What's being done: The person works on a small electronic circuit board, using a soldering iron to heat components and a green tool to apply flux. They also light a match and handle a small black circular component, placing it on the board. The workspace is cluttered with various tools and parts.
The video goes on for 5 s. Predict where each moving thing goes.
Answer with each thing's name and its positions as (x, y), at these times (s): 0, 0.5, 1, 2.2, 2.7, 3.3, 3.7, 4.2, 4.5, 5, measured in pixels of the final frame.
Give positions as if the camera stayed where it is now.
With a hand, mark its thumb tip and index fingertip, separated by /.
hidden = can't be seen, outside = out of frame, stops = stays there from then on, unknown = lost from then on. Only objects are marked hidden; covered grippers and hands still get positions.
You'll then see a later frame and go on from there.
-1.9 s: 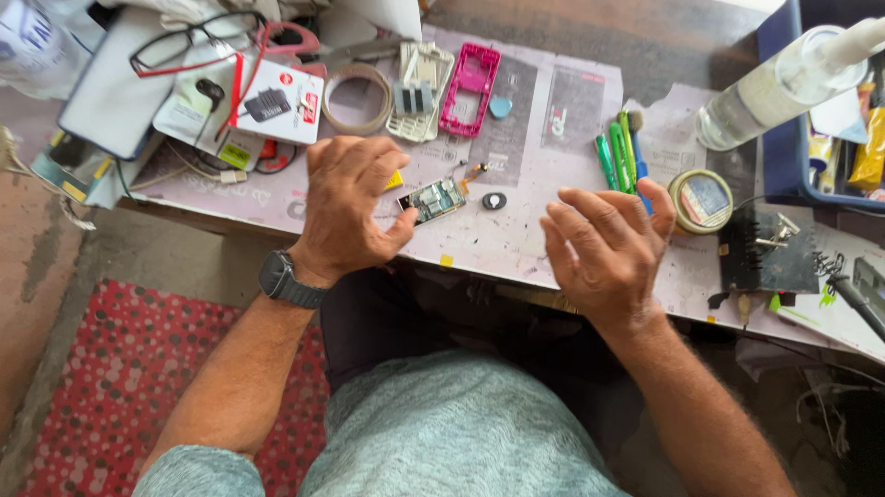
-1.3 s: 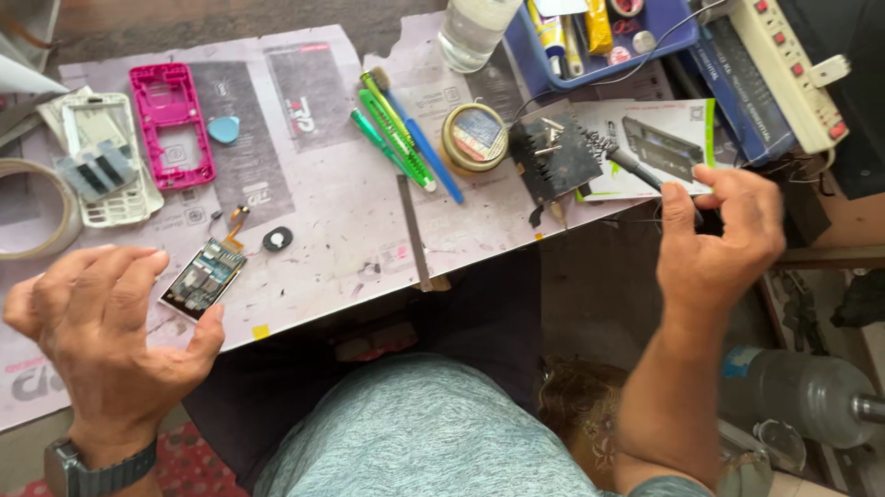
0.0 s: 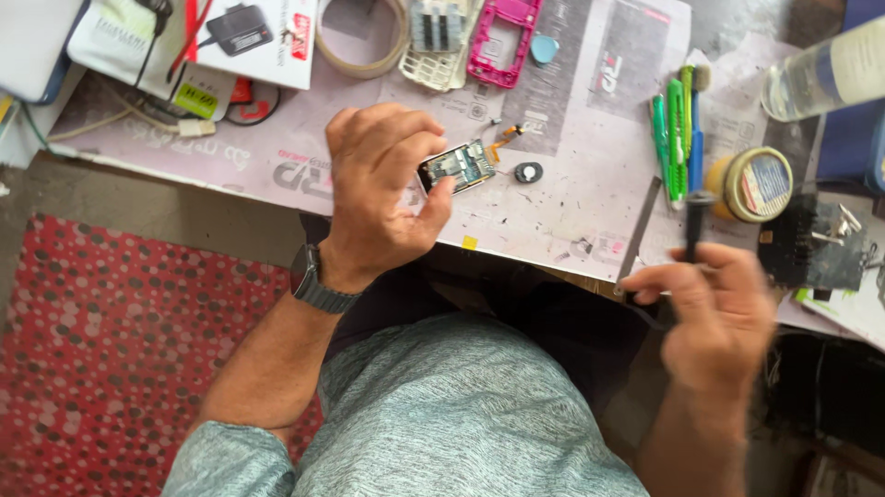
black soldering iron: (694, 224) outside outside hidden outside outside outside hidden hidden hidden
red and black eyeglasses: hidden hidden hidden outside (171, 83) (610, 351) hidden hidden hidden hidden
left hand: (445, 178)/(436, 148) (456, 163)/(446, 145) (502, 453)/(518, 466) outside (125, 19)/(153, 8) (510, 295)/(482, 272) outside outside outside (564, 406)/(534, 364)
right hand: (678, 263)/(682, 251) outside outside (750, 240)/(783, 222) (703, 266)/(773, 234) (742, 318)/(747, 265) (758, 375)/(801, 342) (675, 407)/(738, 330) (724, 418)/(745, 257) outside/(754, 205)

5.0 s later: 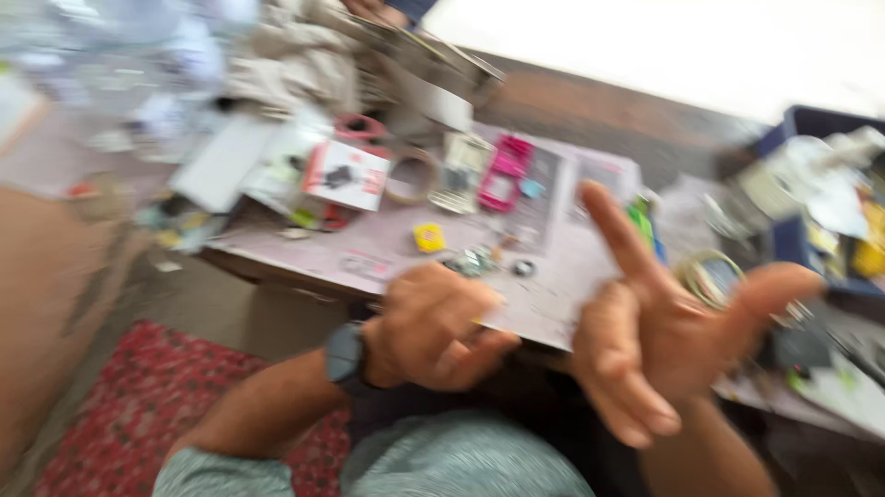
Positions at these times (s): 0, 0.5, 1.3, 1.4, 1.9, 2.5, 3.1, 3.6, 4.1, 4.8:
black soldering iron: hidden outside (718, 360) (696, 356) (562, 296) (494, 237) (505, 231) (522, 230) (531, 304) (509, 298)
small phone circuit board: (472, 262) (472, 262) (452, 260) (453, 258) (459, 259) (465, 261) hidden hidden hidden hidden
left hand: (510, 333)/(488, 296) (440, 295)/(426, 277) (441, 277)/(440, 259) (445, 273)/(446, 258) (469, 270)/(464, 255) (453, 266)/(452, 263) (480, 256)/(476, 254) (485, 264)/(482, 260) stops
right hand: (831, 276)/(593, 195) (883, 413)/outside (774, 418)/(760, 394) (703, 413)/(685, 389) (537, 327)/(537, 313) (492, 264)/(500, 263) (495, 256)/(497, 264) (513, 258)/(512, 259) (527, 335)/(525, 321) (508, 329)/(508, 335)

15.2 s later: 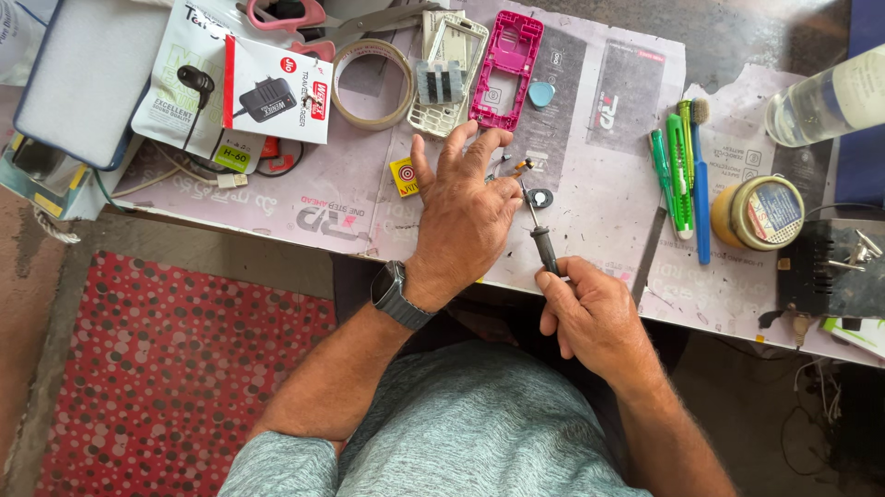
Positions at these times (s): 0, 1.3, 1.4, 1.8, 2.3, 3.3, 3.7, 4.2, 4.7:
black soldering iron: (543, 246) (543, 245) (543, 244) (542, 243) (551, 242) outside outside outside hidden
left hand: (521, 201)/(517, 195) (522, 200)/(517, 194) (522, 200)/(516, 195) (519, 201)/(514, 196) (523, 202)/(518, 194) (555, 212)/(504, 168) (559, 211)/(510, 166) (544, 203)/(502, 166) (548, 226)/(524, 178)
right hand: (544, 276)/(538, 289) (544, 276)/(536, 287) (544, 275)/(537, 287) (542, 275)/(536, 285) (549, 274)/(541, 284) outside outside outside (750, 328)/(817, 292)

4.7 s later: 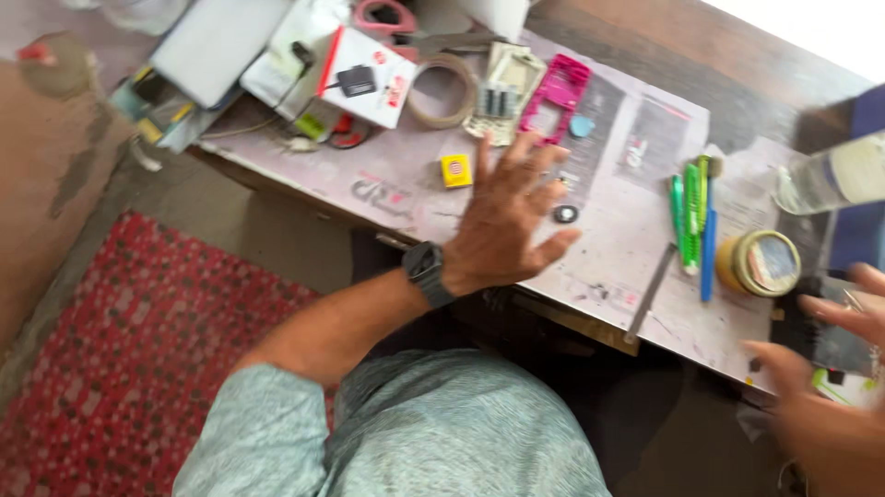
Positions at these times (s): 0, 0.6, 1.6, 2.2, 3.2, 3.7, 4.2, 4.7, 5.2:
yellow matchbox: (456, 170) (469, 168) (495, 171) (489, 157) (472, 158) (464, 152) (454, 155) (458, 157) (470, 157)
small phone circuit board: (499, 206) (499, 206) (499, 206) (499, 206) (499, 206) (499, 206) (499, 206) (516, 205) (521, 205)
left hand: (573, 234)/(559, 189) (463, 176)/(457, 152) (484, 160)/(474, 164) (477, 140)/(460, 153) (473, 164)/(452, 168) (463, 159)/(445, 157) (447, 152)/(434, 143) (449, 155)/(438, 146) (460, 157)/(460, 129)
right hand: (745, 341)/(804, 308) (859, 65)/(680, 29) (480, 199)/(502, 156) (492, 188)/(512, 157) (489, 170)/(494, 169) (484, 174)/(494, 161) (525, 223)/(522, 177) (525, 227)/(525, 191) (630, 108)/(650, 80)

